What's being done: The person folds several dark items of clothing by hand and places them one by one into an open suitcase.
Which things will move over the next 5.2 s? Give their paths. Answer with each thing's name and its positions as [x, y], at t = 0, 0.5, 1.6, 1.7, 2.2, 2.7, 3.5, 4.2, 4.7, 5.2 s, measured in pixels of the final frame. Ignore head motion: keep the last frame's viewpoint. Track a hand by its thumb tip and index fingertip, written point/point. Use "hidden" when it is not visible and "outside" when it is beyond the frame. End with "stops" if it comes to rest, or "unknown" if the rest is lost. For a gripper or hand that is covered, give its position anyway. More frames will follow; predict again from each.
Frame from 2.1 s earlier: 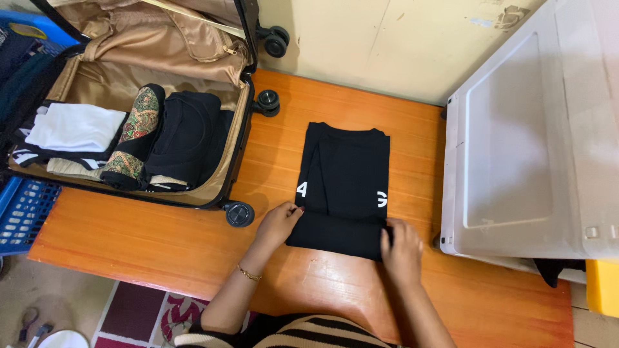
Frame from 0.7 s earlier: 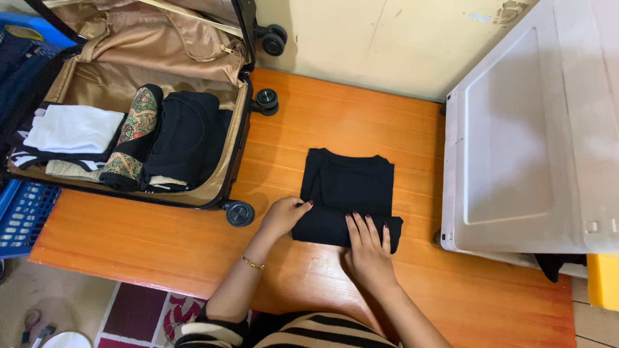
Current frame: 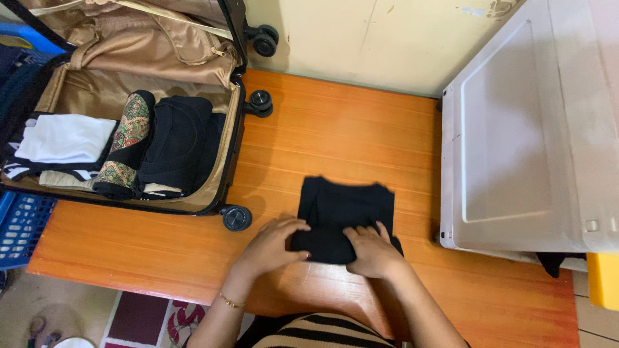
black T-shirt with white lettering: [345, 224] [347, 230] [342, 231] [343, 232] [320, 240] [265, 234] [162, 99] [193, 164] [201, 189] [202, 109]
left hand: [308, 259]/[309, 226] [309, 227]/[307, 225] [296, 220]/[287, 206] [308, 230]/[298, 214] [296, 220]/[304, 206] [233, 216]/[238, 208] [114, 94]/[132, 86] [206, 168]/[185, 154] [201, 195]/[213, 182] [178, 134]/[175, 123]
right hand: [350, 271]/[346, 228] [353, 259]/[351, 226] [342, 246]/[356, 216] [339, 237]/[349, 206] [334, 244]/[321, 231] [299, 233]/[301, 210] [297, 204]/[298, 186] [220, 212]/[214, 164] [216, 215]/[185, 180] [218, 139]/[212, 87]

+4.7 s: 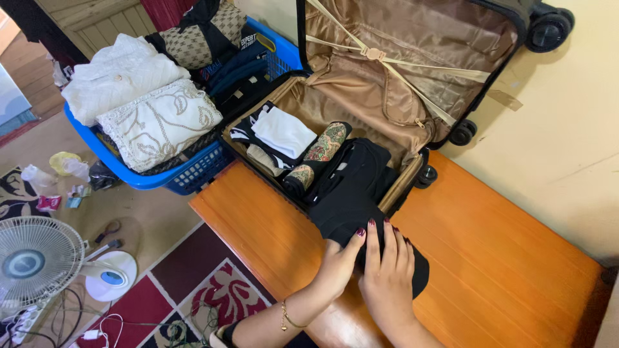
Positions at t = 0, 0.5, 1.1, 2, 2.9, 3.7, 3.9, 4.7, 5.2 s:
black T-shirt with white lettering: [366, 232] [408, 173] [357, 115] [361, 137] [362, 146] [370, 141] [367, 136] stops
left hand: [359, 234]/[364, 227] [378, 181]/[374, 168] [362, 159]/[358, 148] [360, 157]/[361, 150] [360, 158]/[361, 148] [364, 158]/[358, 137] [357, 151]/[356, 131] [328, 178]/[334, 154] [300, 190]/[310, 173]
right hand: [366, 261]/[374, 223] [403, 202]/[433, 165] [358, 138]/[362, 103] [366, 154]/[364, 132] [370, 163]/[363, 138] [378, 160]/[381, 148] [347, 178]/[352, 159] [331, 188]/[339, 168] [316, 189]/[317, 164]

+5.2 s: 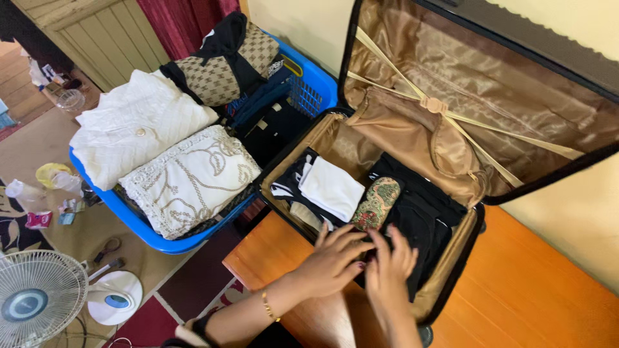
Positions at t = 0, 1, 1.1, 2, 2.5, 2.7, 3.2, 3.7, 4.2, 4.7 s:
black Xiaomi T-shirt with red trim: hidden hidden hidden hidden hidden hidden hidden hidden [320, 78] [449, 234]
black buttoned polo shirt: [271, 130] [271, 130] [271, 130] [271, 130] [271, 130] [282, 130] [264, 114] [248, 84] [245, 65] [418, 160]
left hand: [359, 268]/[368, 244] [273, 151]/[272, 139] [288, 148]/[287, 140] [302, 146]/[296, 124] [306, 146]/[298, 124] [305, 143]/[298, 120] [294, 131]/[292, 109] [289, 93]/[280, 62] [310, 91]/[295, 43] [416, 229]/[436, 181]
right hand: [373, 260]/[374, 232] [273, 206]/[276, 189] [270, 209]/[273, 192] [274, 229]/[278, 213] [275, 230]/[276, 211] [273, 223]/[275, 205] [272, 212]/[273, 199] [269, 214]/[270, 201] [288, 196]/[305, 176] [390, 204]/[377, 178]

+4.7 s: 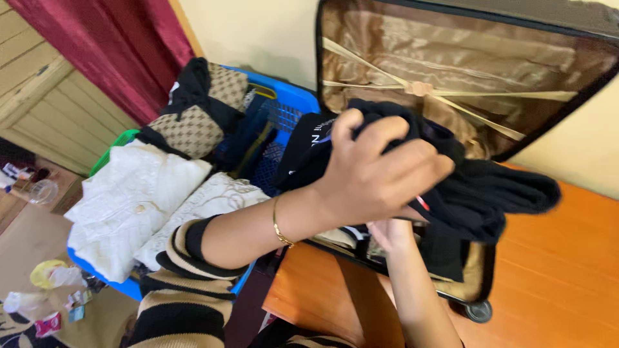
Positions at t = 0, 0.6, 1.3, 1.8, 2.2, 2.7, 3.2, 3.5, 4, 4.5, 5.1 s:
black Xiaomi T-shirt with red trim: [464, 198] outside [555, 285] [541, 313] [541, 322] [542, 328] [545, 320] [545, 320] [545, 320] [543, 325] outside
black buttoned polo shirt: [421, 145] outside outside outside outside outside outside outside outside outside outside
black shirt with purple trim: [314, 150] [478, 205] outside stops
left hand: [438, 206]/[442, 158] outside [508, 269]/[493, 240] [485, 316]/[494, 293] [486, 339]/[487, 307] [490, 341]/[491, 308] [494, 341]/[495, 310] [495, 343]/[497, 312] [498, 343]/[500, 313] [491, 338]/[497, 309] outside/[513, 333]
right hand: [398, 185]/[377, 165] [581, 231]/[570, 201] [566, 302]/[579, 284] outside/[578, 344] outside outside [574, 268]/[608, 244] [576, 255]/[590, 241] outside [569, 326]/[584, 322] outside/[560, 330]

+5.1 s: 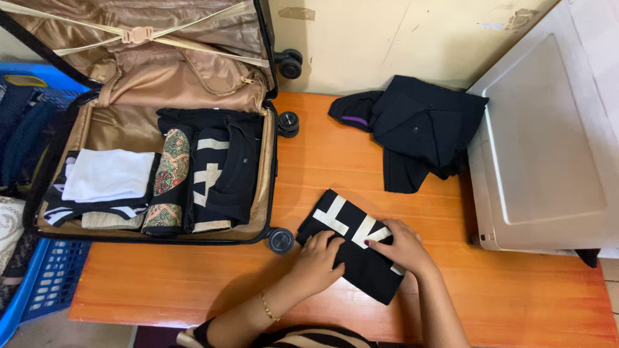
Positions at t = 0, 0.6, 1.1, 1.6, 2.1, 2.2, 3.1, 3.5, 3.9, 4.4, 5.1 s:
black Xiaomi T-shirt with red trim: [354, 246] [353, 256] [387, 173] [355, 203] [352, 212] [351, 221] [353, 234] [353, 181] [344, 177] [359, 180] [359, 180]
left hand: [341, 265]/[339, 238] [342, 270]/[338, 244] [326, 250]/[323, 227] [329, 240]/[329, 225] [351, 211]/[342, 189] [349, 221]/[340, 197] [358, 227]/[355, 202] [361, 166]/[359, 150] [354, 163]/[356, 149] [350, 164]/[349, 150] [351, 163]/[349, 150]
right hand: [369, 243]/[379, 220] [355, 250]/[357, 233] [408, 203]/[419, 181] [354, 252]/[364, 230] [390, 208]/[399, 203] [390, 215]/[396, 213] [380, 206]/[387, 188] [361, 187]/[368, 170] [356, 194]/[364, 168] [463, 283]/[464, 254] [419, 244]/[416, 233]

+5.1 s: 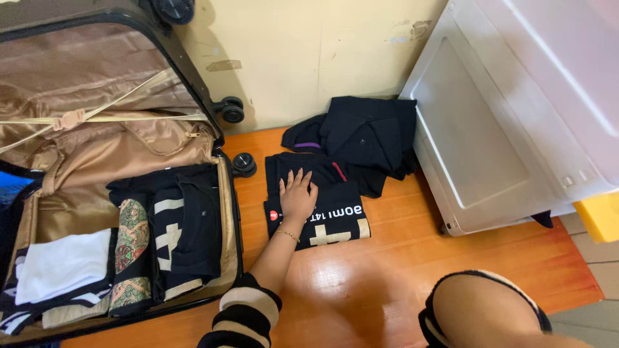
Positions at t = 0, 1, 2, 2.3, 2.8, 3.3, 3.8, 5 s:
black Xiaomi T-shirt with red trim: [315, 201] [302, 205] [318, 214] [314, 213] [314, 212] [324, 238] [317, 211] [319, 208]
left hand: [312, 185]/[308, 172] [308, 188]/[297, 174] [312, 168]/[295, 150] [332, 210]/[320, 191] [324, 292]/[322, 273] [326, 272]/[301, 243] [312, 212]/[290, 189] [314, 251]/[307, 238]
right hand: [354, 252]/[346, 243] [318, 208]/[313, 187] [357, 272]/[354, 264] [339, 240]/[334, 213] [363, 279]/[361, 266] [341, 273]/[347, 241] [320, 214]/[328, 193] [349, 247]/[351, 240]

